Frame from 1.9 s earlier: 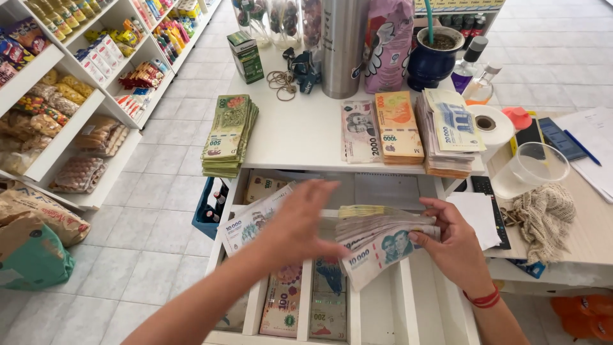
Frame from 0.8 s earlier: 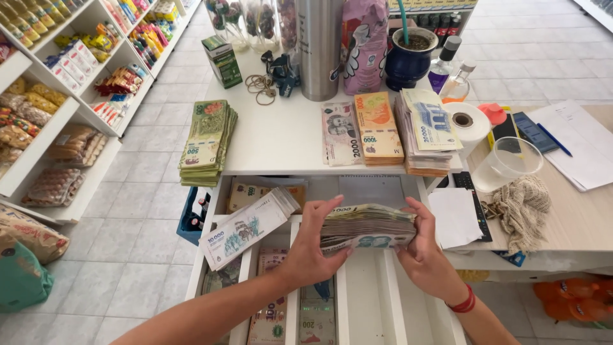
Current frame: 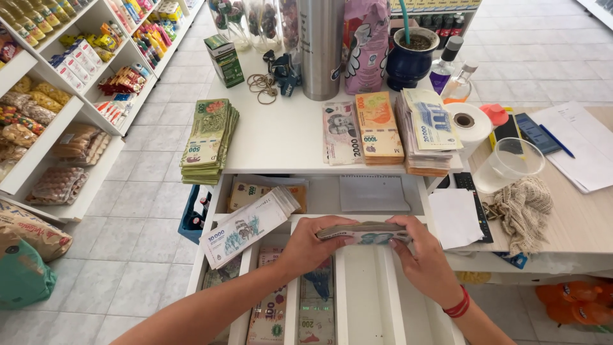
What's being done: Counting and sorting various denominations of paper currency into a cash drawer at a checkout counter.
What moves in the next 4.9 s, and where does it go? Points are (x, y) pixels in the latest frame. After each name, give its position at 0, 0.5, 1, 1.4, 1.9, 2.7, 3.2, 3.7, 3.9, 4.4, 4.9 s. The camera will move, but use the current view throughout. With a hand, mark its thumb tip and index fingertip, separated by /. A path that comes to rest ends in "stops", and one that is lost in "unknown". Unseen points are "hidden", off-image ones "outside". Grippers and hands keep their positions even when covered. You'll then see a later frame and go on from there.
stack of 10,000-peso notes, portrait side up: (365, 234) (373, 239) (372, 258) (363, 243) (339, 227) (331, 261) (331, 261) (331, 261) (331, 261) hidden hidden
stack of 10,000-peso notes, reverse side up: (249, 228) (249, 228) (249, 228) (249, 228) (249, 228) (286, 208) (309, 237) (316, 214) (307, 209) (298, 204) (294, 204)
left hand: (353, 239)/(358, 224) (339, 223)/(357, 222) (352, 281)/(352, 242) (351, 277)/(336, 249) (360, 246)/(311, 218) (297, 227)/(285, 200) (313, 253)/(336, 213) (333, 231)/(338, 214) (331, 226)/(331, 207) (322, 214)/(321, 207) (324, 216)/(316, 202)
right hand: (395, 240)/(388, 224) (410, 241)/(406, 219) (392, 253)/(385, 238) (383, 233)/(378, 221) (369, 207)/(363, 184) (339, 233)/(355, 168) (339, 217)/(350, 176) (332, 219)/(329, 206) (344, 211)/(343, 205) (345, 211)/(333, 201) (348, 212)/(336, 200)

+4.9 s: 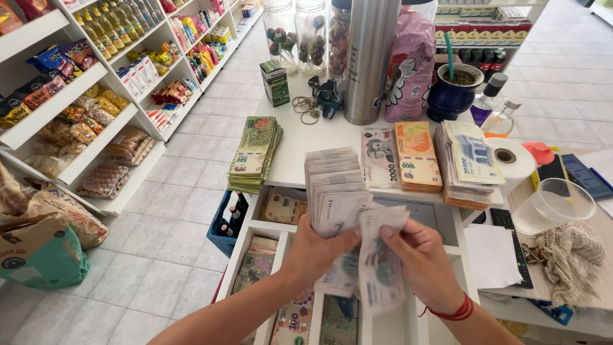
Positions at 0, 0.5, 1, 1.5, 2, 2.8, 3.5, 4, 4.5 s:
left hand: (364, 232)/(354, 218) (365, 236)/(357, 217) (367, 236)/(359, 214) (357, 226)/(363, 224) (366, 238)/(353, 212) (377, 237)/(368, 219) (375, 237)/(370, 217) (344, 246)/(344, 215) (356, 234)/(360, 220)
right hand: (384, 232)/(373, 219) (384, 233)/(371, 218) (396, 225)/(384, 211) (377, 283)/(369, 288) (395, 235)/(397, 212) (387, 237)/(383, 212) (393, 230)/(385, 211) (395, 230)/(403, 212) (386, 234)/(390, 220)

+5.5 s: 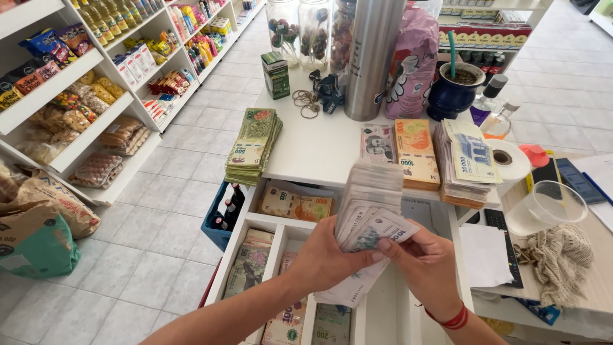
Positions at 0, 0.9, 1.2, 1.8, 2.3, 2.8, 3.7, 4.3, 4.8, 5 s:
stack of 10,000-peso notes, reverse side up: (366, 226) (343, 207) (343, 212) (361, 220) (306, 186) (342, 195) (311, 193) (339, 218) (342, 213) (329, 206)
left hand: (384, 251)/(373, 238) (358, 216)/(363, 199) (365, 227)/(366, 208) (380, 250)/(375, 228) (349, 210)/(336, 191) (352, 222)/(355, 213) (346, 208)/(342, 191) (353, 216)/(361, 208) (361, 228)/(365, 217) (353, 216)/(356, 203)
right hand: (382, 243)/(382, 222) (407, 271)/(409, 283) (402, 293)/(400, 308) (419, 245)/(425, 236) (432, 298)/(437, 277) (439, 261)/(437, 251) (362, 276)/(361, 266) (416, 229)/(412, 220) (393, 235)/(384, 223) (407, 228)/(405, 212)

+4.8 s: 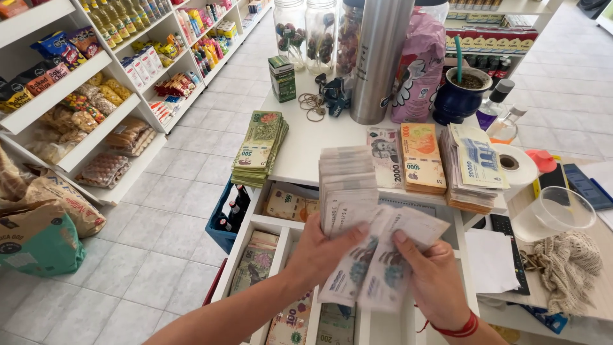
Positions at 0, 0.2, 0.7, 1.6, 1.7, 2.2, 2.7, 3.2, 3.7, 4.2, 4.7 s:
stack of 10,000-peso notes, portrait side up: (370, 263) (370, 263) (370, 263) (370, 263) (370, 263) (370, 263) (370, 263) (370, 263) (370, 263) (385, 253) (383, 262)
stack of 10,000-peso notes, reverse side up: (349, 217) (336, 210) (337, 211) (349, 221) (345, 214) (345, 214) (362, 228) (343, 212) (370, 225) (326, 239) (296, 232)
left hand: (368, 232)/(372, 221) (360, 220)/(363, 207) (358, 220)/(361, 208) (378, 247)/(366, 224) (361, 222)/(359, 214) (361, 220)/(368, 208) (374, 237)/(388, 252) (369, 239)/(363, 216) (381, 262)/(376, 226) (341, 239)/(325, 262) (307, 235)/(276, 210)
right hand: (399, 239)/(390, 227) (413, 233)/(411, 216) (402, 241)/(396, 222) (390, 244)/(381, 228) (406, 237)/(395, 223) (406, 236)/(396, 225) (377, 326)/(372, 317) (415, 245)/(393, 214) (427, 228)/(421, 212) (397, 240)/(415, 210) (398, 246)/(397, 226)

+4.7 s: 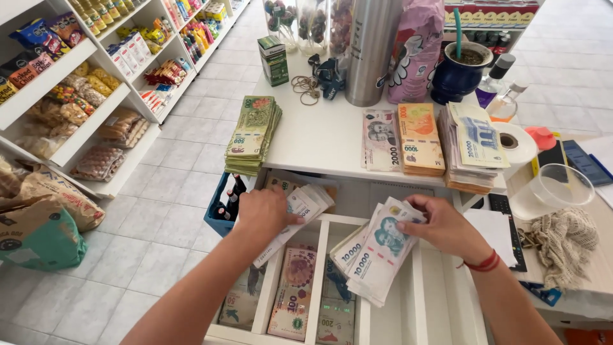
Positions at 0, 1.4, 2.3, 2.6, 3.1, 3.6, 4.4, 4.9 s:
stack of 10,000-peso notes, portrait side up: (379, 249) (401, 234) (397, 240) (386, 241) (402, 259) stops
stack of 10,000-peso notes, reverse side up: (292, 220) (285, 227) (285, 227) (286, 223) (303, 204) (360, 238) (369, 246) (361, 216)
left hand: (304, 223)/(271, 199) (369, 241)/(377, 213) (368, 236)/(359, 214) (302, 221)/(297, 210) (314, 229)/(296, 192) (364, 256)/(348, 231) (369, 258)/(381, 254) (374, 242)/(364, 216)
right hand: (396, 232)/(394, 211) (422, 248)/(420, 214) (412, 243)/(422, 210) (415, 244)/(442, 211) (417, 239)/(420, 213) (373, 222)/(378, 204) (396, 212)/(396, 193) (387, 214)/(389, 206)

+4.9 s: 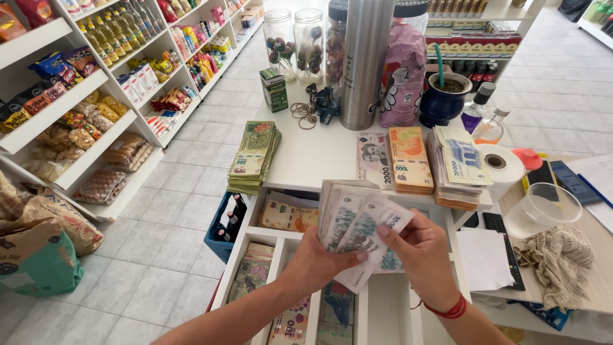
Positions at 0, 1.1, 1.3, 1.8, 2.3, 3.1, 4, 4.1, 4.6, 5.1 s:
stack of 10,000-peso notes, reverse side up: (354, 230) (343, 224) (348, 226) (353, 243) (355, 248) (349, 232) (336, 221) (340, 223) (337, 224) (362, 238)
left hand: (367, 254)/(358, 230) (361, 244)/(355, 221) (369, 249)/(360, 223) (363, 258)/(347, 237) (363, 269)/(359, 241) (358, 252)/(349, 232) (350, 235)/(345, 216) (356, 240)/(353, 219) (351, 235)/(350, 220) (351, 250)/(348, 233)
right hand: (380, 228)/(381, 221) (375, 245)/(367, 233) (379, 235)/(369, 229) (395, 236)/(396, 221) (393, 246)/(414, 251) (381, 249)/(390, 237) (392, 236)/(385, 219) (384, 240)/(378, 223) (399, 232)/(392, 215) (412, 237)/(416, 225)

